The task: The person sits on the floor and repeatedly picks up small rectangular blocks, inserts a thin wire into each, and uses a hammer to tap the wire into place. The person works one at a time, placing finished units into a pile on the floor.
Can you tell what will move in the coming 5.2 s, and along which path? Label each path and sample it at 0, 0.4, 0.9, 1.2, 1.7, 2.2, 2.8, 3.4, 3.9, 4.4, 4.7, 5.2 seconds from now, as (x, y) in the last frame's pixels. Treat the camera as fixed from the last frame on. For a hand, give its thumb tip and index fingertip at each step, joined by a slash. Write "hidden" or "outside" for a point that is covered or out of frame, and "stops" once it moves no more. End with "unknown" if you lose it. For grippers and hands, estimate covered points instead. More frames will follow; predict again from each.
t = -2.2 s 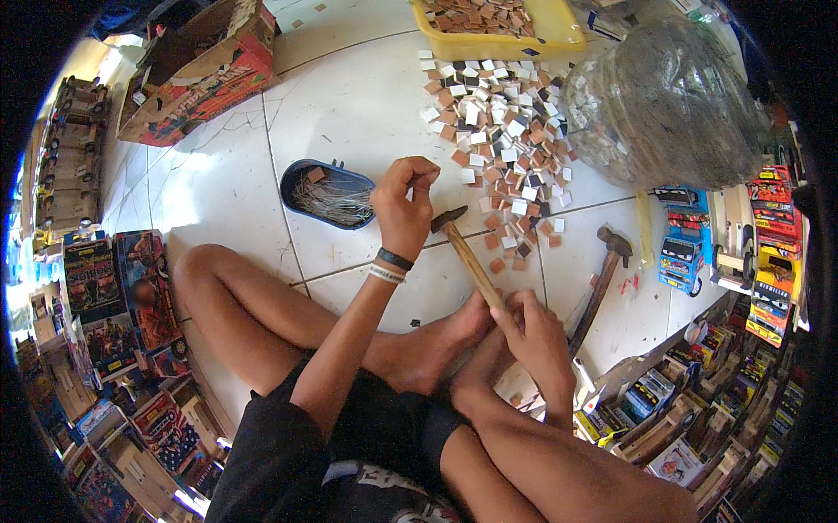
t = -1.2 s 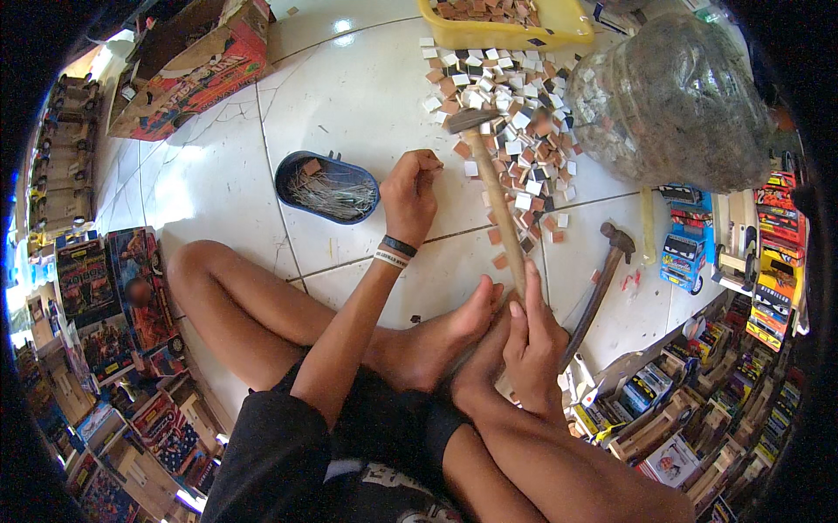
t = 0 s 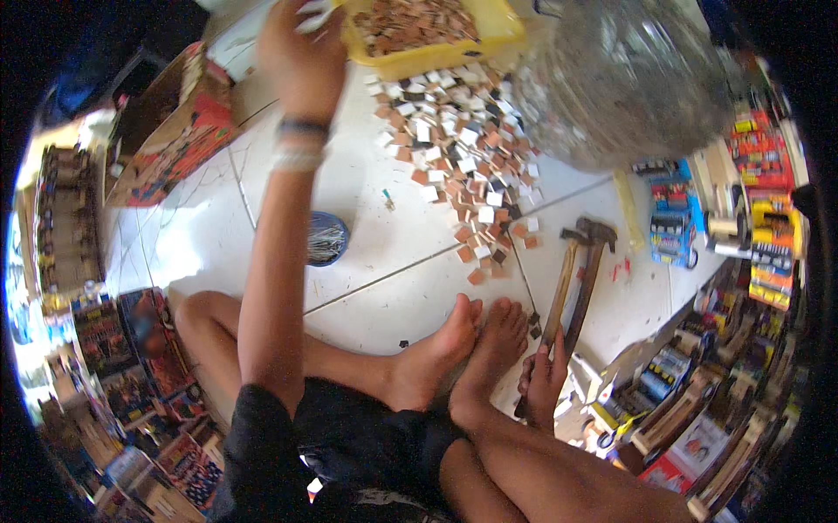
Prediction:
hammer with light wooden handle: (559, 301) (544, 294) (544, 294) (544, 294) (544, 294) (544, 294) (544, 294) (544, 294) (544, 294) (544, 294) (571, 290) (447, 250)
small square block: hidden hidden (510, 242) (501, 222) (404, 210) stops
thin metal nail: hidden hidden (292, 228) (281, 217) (391, 208) (396, 207) (401, 205) (401, 206) stops
left hand: (333, 24)/(324, 19) (307, 244)/(299, 219) (291, 225)/(293, 223) (279, 215)/(286, 208) (377, 199)/(379, 192) (381, 197)/(381, 192) (388, 198)/(391, 190) (390, 199)/(391, 193) (396, 201)/(397, 196) (397, 205)/(399, 200) stops
right hand: (539, 345)/(549, 325) (543, 304)/(553, 283) (510, 246)/(517, 236) (496, 230)/(498, 213) (403, 213)/(406, 204) (403, 213)/(409, 207) (404, 212)/(409, 208) (407, 214)/(410, 207) (413, 216)/(418, 204) (550, 295)/(566, 285) (556, 311)/(559, 302) (479, 305)/(481, 256)

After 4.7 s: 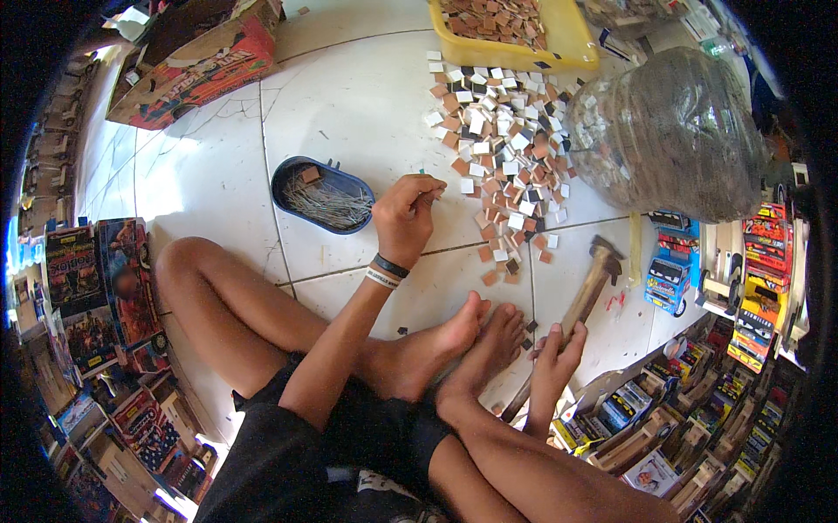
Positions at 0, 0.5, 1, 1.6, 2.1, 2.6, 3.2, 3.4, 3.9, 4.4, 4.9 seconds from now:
hammer with light wooden handle: (577, 311) (491, 249) (481, 245) (494, 241) (504, 244) (557, 318) (563, 326) stops
small square block: hidden hidden hidden hidden hidden hidden hidden hidden (483, 269) (456, 236) (441, 196)
thin metal nail: hidden hidden hidden hidden hidden hidden hidden hidden (322, 188) (362, 194) (437, 189)
left hand: (428, 190)/(437, 185) (428, 191)/(434, 190) (428, 192)/(435, 189) (431, 191)/(437, 189) (430, 193)/(437, 189) (526, 45)/(520, 40) (328, 187)/(324, 166) (327, 204)/(318, 176) (317, 191)/(320, 182) (357, 190)/(366, 182) (429, 172)/(432, 157)
right hand: (554, 327)/(557, 319) (497, 308)/(511, 261) (492, 303)/(497, 254) (499, 305)/(507, 257) (497, 303)/(511, 260) (538, 340)/(564, 316) (552, 327)/(573, 304) (497, 296)/(508, 282) (485, 275)/(493, 269) (454, 241)/(462, 231) (443, 203)/(454, 184)

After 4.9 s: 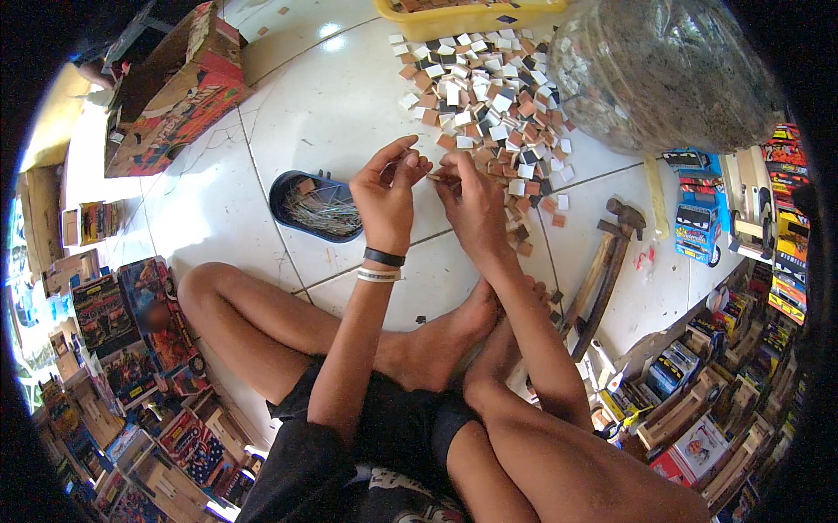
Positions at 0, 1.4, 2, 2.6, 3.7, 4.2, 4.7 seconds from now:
hammer with light wooden handle: (584, 290) (584, 290) (584, 290) (584, 290) (584, 290) (588, 283) (504, 229)
thin metal nail: (427, 170) (431, 170) (430, 168) (434, 168) (438, 168) (442, 169) (445, 169)
left hand: (414, 156)/(414, 140) (418, 159)/(421, 148) (419, 160)/(420, 152) (423, 159)/(425, 150) (423, 170)/(433, 162) (426, 172)/(435, 165) (428, 174)/(439, 168)
right hand: (439, 183)/(445, 162) (438, 181)/(446, 167) (439, 182)/(445, 166) (437, 182)/(445, 167) (457, 185)/(461, 167) (571, 300)/(584, 295) (527, 284)/(533, 234)

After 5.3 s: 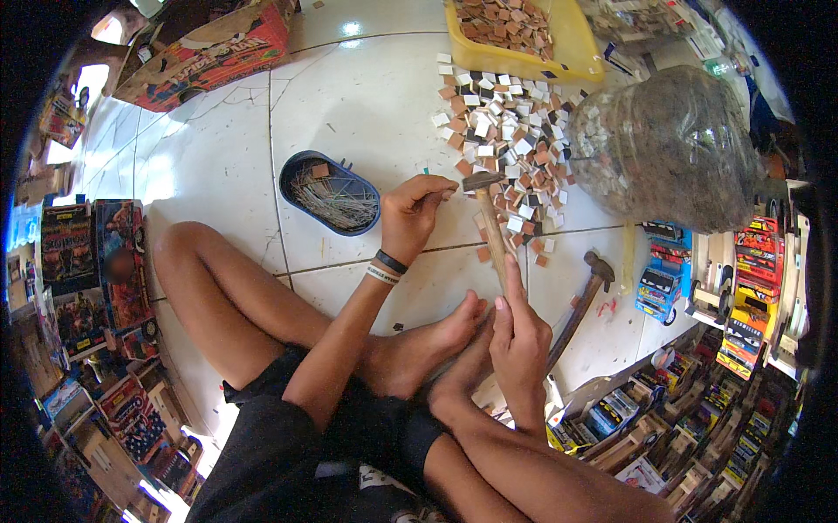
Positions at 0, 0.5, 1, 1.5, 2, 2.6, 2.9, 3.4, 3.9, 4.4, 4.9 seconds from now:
hammer with light wooden handle: (499, 251) (464, 273) (480, 273) (486, 305) (471, 290) (505, 248) (500, 247) (480, 281) (492, 236) (485, 231) (482, 305)
small square block: (448, 195) (456, 186) (471, 249) (473, 245) (445, 181) (444, 182) (443, 182) (463, 194) (485, 277) (482, 279) (445, 172)
thin metal nail: (454, 191) (455, 181) (471, 241) (474, 240) (448, 178) (447, 177) (446, 177) (463, 189) (489, 270) (487, 273) (448, 167)
left hand: (439, 191)/(449, 185) (447, 186)/(450, 176) (459, 230)/(459, 220) (467, 231)/(465, 223) (436, 176)/(442, 174) (427, 179)/(437, 178) (430, 178)/(438, 175) (453, 191)/(455, 187) (483, 261)/(478, 253) (484, 261)/(475, 256) (433, 168)/(440, 166)
right hand: (502, 299)/(513, 253) (474, 295)/(483, 261) (480, 249)/(459, 271) (485, 252)/(469, 257) (478, 354)/(488, 337) (506, 347)/(515, 308) (506, 341)/(514, 300) (491, 340)/(507, 301) (480, 287)/(469, 270) (469, 294)/(472, 265) (484, 353)/(489, 345)

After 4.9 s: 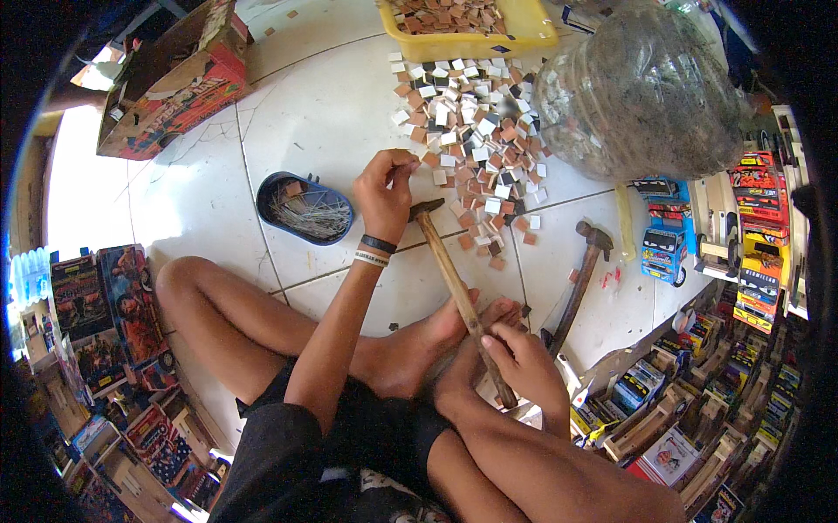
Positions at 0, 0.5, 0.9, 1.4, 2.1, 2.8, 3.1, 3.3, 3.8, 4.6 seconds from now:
hammer with light wooden handle: (458, 293) (490, 234) (464, 215) (453, 222) (543, 269) (549, 292) stops
small square block: (415, 167) (416, 169) (416, 167) (417, 165) (455, 22) hidden hidden hidden hidden hidden
small square block: hidden hidden hidden hidden hidden hidden hidden (495, 221) (434, 212) (417, 188)
thin metal nail: hidden hidden hidden hidden hidden hidden hidden (302, 191) (317, 178) (413, 182)
left hand: (403, 165)/(408, 163) (409, 168)/(409, 164) (407, 168)/(409, 164) (405, 169)/(408, 165) (436, 31)/(438, 30) (303, 203)/(301, 188) (313, 207)/(315, 200) (294, 196)/(301, 189) (309, 177)/(316, 162) (406, 175)/(409, 170)
right hand: (482, 341)/(488, 332) (498, 337)/(513, 295) (491, 320)/(499, 276) (489, 314)/(491, 272) (527, 334)/(544, 301) (525, 317)/(552, 292) (504, 233)/(514, 225) (492, 220)/(503, 220) (435, 216)/(442, 206) (420, 195)/(429, 182)

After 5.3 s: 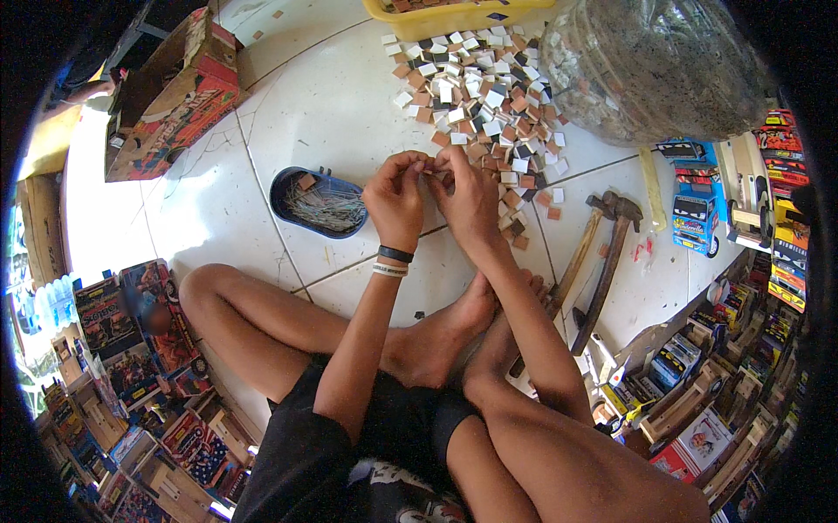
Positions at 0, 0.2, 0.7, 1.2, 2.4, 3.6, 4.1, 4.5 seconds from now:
hammer with light wooden handle: (570, 275) (570, 275) (577, 266) (470, 219) (465, 216) (462, 226) (575, 277) (600, 278)
left hand: (414, 163)/(418, 157) (414, 165)/(419, 160) (421, 172)/(429, 162) (422, 173)/(431, 161) (426, 177)/(430, 167) (424, 184)/(427, 173) outside (319, 175)/(313, 170)
right hand: (433, 176)/(442, 163) (439, 180)/(447, 161) (566, 271)/(585, 260) (507, 257)/(509, 207) (495, 260)/(494, 211) (495, 269)/(490, 220) (562, 289)/(584, 257) (576, 306)/(605, 270)

